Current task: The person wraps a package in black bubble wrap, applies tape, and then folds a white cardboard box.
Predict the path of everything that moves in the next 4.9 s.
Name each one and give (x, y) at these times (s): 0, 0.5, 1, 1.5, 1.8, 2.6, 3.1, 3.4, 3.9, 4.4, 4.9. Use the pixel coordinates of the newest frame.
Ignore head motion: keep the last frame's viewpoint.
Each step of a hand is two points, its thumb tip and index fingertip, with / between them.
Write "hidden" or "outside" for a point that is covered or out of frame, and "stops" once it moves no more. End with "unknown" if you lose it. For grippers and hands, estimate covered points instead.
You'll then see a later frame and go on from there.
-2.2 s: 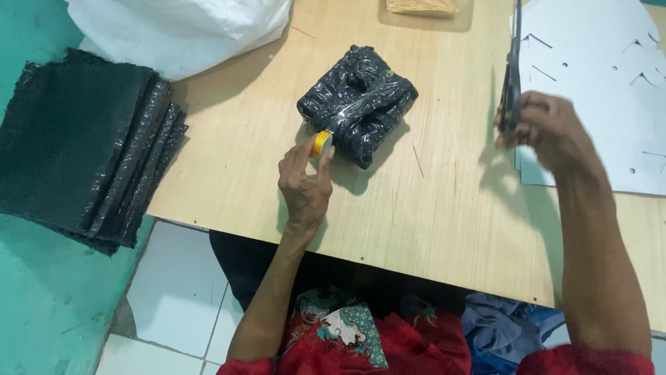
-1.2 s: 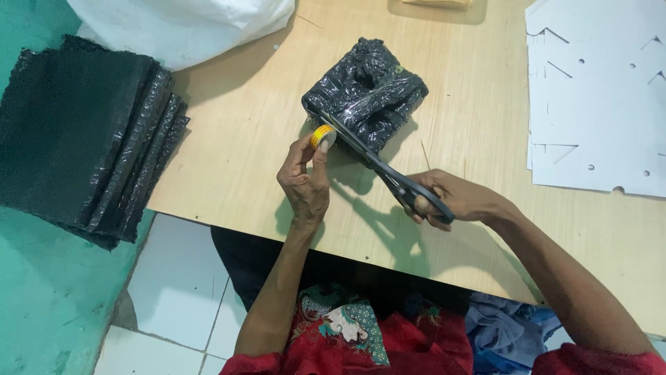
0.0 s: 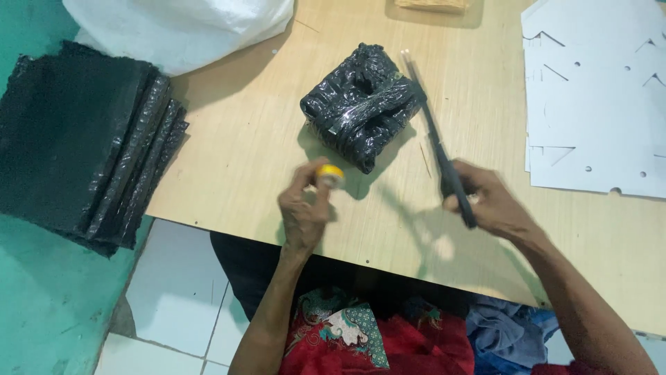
black bubble-wrapped package: (362, 105) (362, 105) (362, 105) (358, 98) (349, 85) (343, 60) (347, 71) (358, 76) (377, 72) (355, 41) outside
black scissors: (440, 152) (475, 124) (471, 123) stops
small yellow tape roll: (331, 177) (361, 189) stops
left hand: (332, 177)/(329, 161) (405, 191)/(389, 154) (381, 142)/(397, 83) (379, 160)/(398, 84) (374, 117)/(380, 57) (336, 45)/(345, 14) (305, 62)/(315, 41) (318, 68)/(331, 46) (313, 57)/(335, 76) (326, 38)/(323, 58) (329, 12)/(286, 21)
right hand: (442, 202)/(436, 185) (479, 166)/(501, 150) (480, 158)/(490, 156) (422, 91)/(392, 121) (434, 83)/(403, 92) (382, 30)/(387, 8) (391, 42)/(380, 47) (374, 62)/(375, 64) (383, 53)/(390, 66) (360, 48)/(395, 27) (340, 20)/outside

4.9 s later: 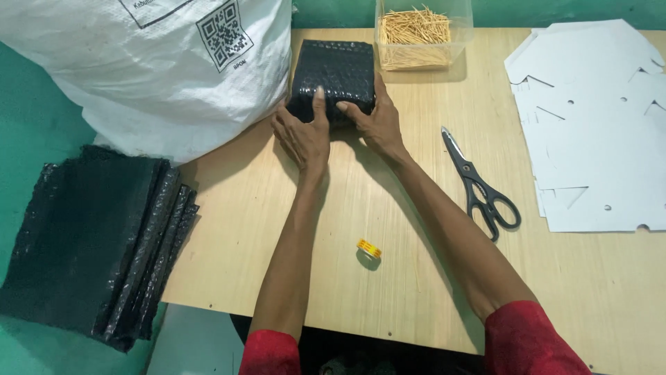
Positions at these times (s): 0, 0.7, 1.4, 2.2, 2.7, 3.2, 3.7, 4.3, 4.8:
black bubble-wrapped package: (334, 79) (326, 40) (326, 26) (320, 29) stops
black scissors: (468, 172) (468, 172) (468, 172) (468, 172) (468, 172) (468, 172) (468, 172) (517, 86) (517, 93)
small yellow tape roll: (368, 251) (368, 251) (368, 251) (368, 251) (368, 251) (363, 252) (419, 175) (449, 128) (445, 124)
left hand: (321, 92)/(283, 102) (320, 91)/(297, 67) (307, 91)/(295, 48) (329, 115)/(323, 97) (344, 173)/(345, 163) (365, 263)/(374, 240) (421, 178)/(424, 170) (442, 127)/(447, 113) (436, 124)/(440, 113)
right hand: (331, 100)/(371, 62) (332, 50)/(345, 51) (334, 39)/(350, 34) (348, 83)/(357, 76) (368, 157)/(358, 150) (413, 221)/(417, 190) (463, 198)/(473, 174) (500, 104)/(526, 92) (497, 109)/(489, 111)

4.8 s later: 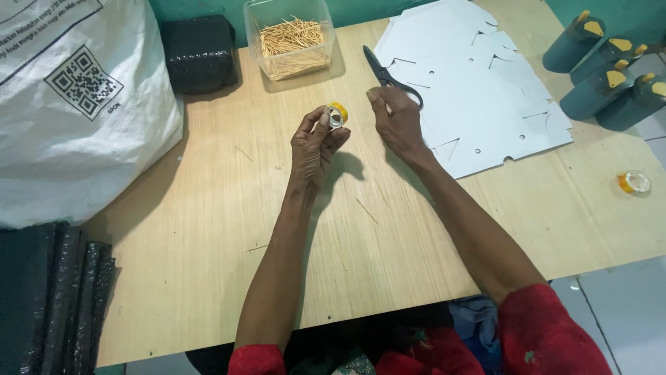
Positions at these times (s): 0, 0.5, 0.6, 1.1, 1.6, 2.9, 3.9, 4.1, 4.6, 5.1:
small yellow tape roll: (335, 115) (352, 118) (355, 118) (364, 123) (376, 128) (372, 122) (362, 119) (358, 123) (350, 137) (419, 95)
left hand: (326, 116)/(328, 106) (351, 123)/(339, 99) (353, 121)/(346, 106) (362, 126)/(358, 112) (372, 133)/(368, 117) (367, 127)/(363, 116) (368, 126)/(369, 122) (354, 120)/(361, 128) (337, 116)/(353, 130) (354, 135)/(356, 131)
right hand: (370, 91)/(368, 94) (360, 125)/(357, 120) (363, 124)/(358, 120) (376, 119)/(369, 121) (386, 116)/(376, 123) (370, 119)/(361, 108) (364, 123)/(358, 131) (361, 123)/(355, 116) (355, 129)/(352, 123) (427, 93)/(427, 89)

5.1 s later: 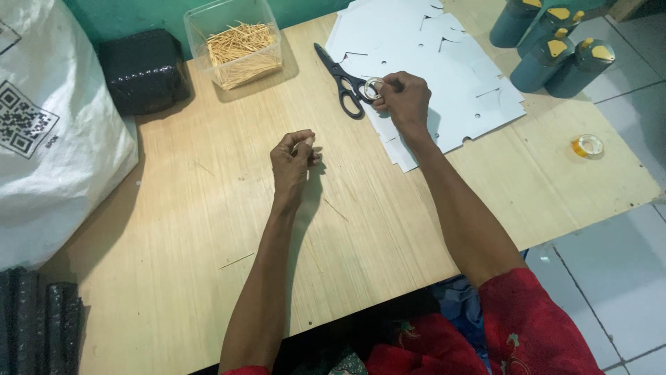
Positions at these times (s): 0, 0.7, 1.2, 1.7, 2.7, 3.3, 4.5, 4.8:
small yellow tape roll: (587, 147) (587, 147) (579, 151) (573, 154) (347, 113) (345, 128) (340, 130) (333, 127)
left hand: (311, 139)/(313, 135) (345, 148)/(338, 132) (474, 163)/(478, 146) (532, 168)/(552, 157) (350, 130)/(331, 98) (355, 140)/(340, 112) (351, 141)/(338, 119) (347, 136)/(330, 116)
right hand: (377, 87)/(377, 83) (395, 95)/(403, 79) (550, 148)/(570, 132) (561, 154)/(580, 129) (343, 119)/(341, 98) (348, 113)/(343, 112) (369, 96)/(366, 70) (367, 111)/(369, 89)

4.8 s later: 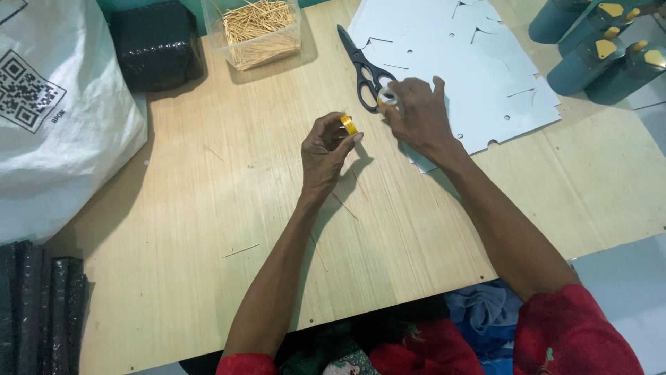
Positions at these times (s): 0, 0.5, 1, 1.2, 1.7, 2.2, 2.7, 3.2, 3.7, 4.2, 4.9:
small yellow tape roll: (388, 99) (379, 116) (381, 113) (379, 111) (380, 104) (380, 107) (372, 114) stops
small yellow tape roll: (348, 126) (348, 107) (354, 88) (360, 89) (365, 67) stops
left hand: (362, 136)/(345, 114) (365, 114)/(345, 100) (367, 91)/(352, 75) (373, 97)/(359, 77) (372, 72)/(364, 52) (370, 91)/(368, 51) (297, 135)/(308, 129) (235, 151)/(216, 133) (277, 150)/(251, 129) (341, 143)/(282, 95) (432, 131)/(426, 108)
right hand: (385, 109)/(389, 84) (369, 126)/(378, 103) (367, 123)/(381, 100) (369, 121)/(379, 97) (377, 115)/(382, 90) (382, 118)/(377, 96) (365, 122)/(369, 104) (315, 194)/(312, 165) (329, 166)/(327, 128) (356, 131)/(395, 56) (441, 127)/(478, 92)

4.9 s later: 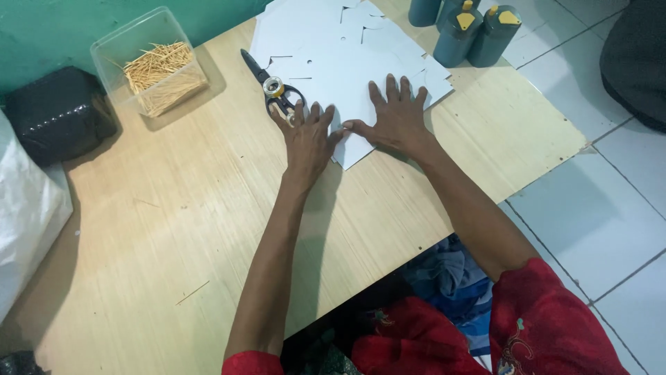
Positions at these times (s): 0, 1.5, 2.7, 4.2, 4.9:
flat white cardboard box blank: (349, 69) (349, 69) (337, 72) (338, 21) (291, 91)
left hand: (343, 127)/(330, 107) (346, 167)/(326, 129) (329, 146)/(330, 140) (312, 135)/(307, 110) (166, 157)/(175, 151)
right hand: (345, 122)/(373, 81) (357, 144)/(360, 112) (349, 167)/(356, 126) (376, 69)/(378, 47) (355, 109)/(349, 104)

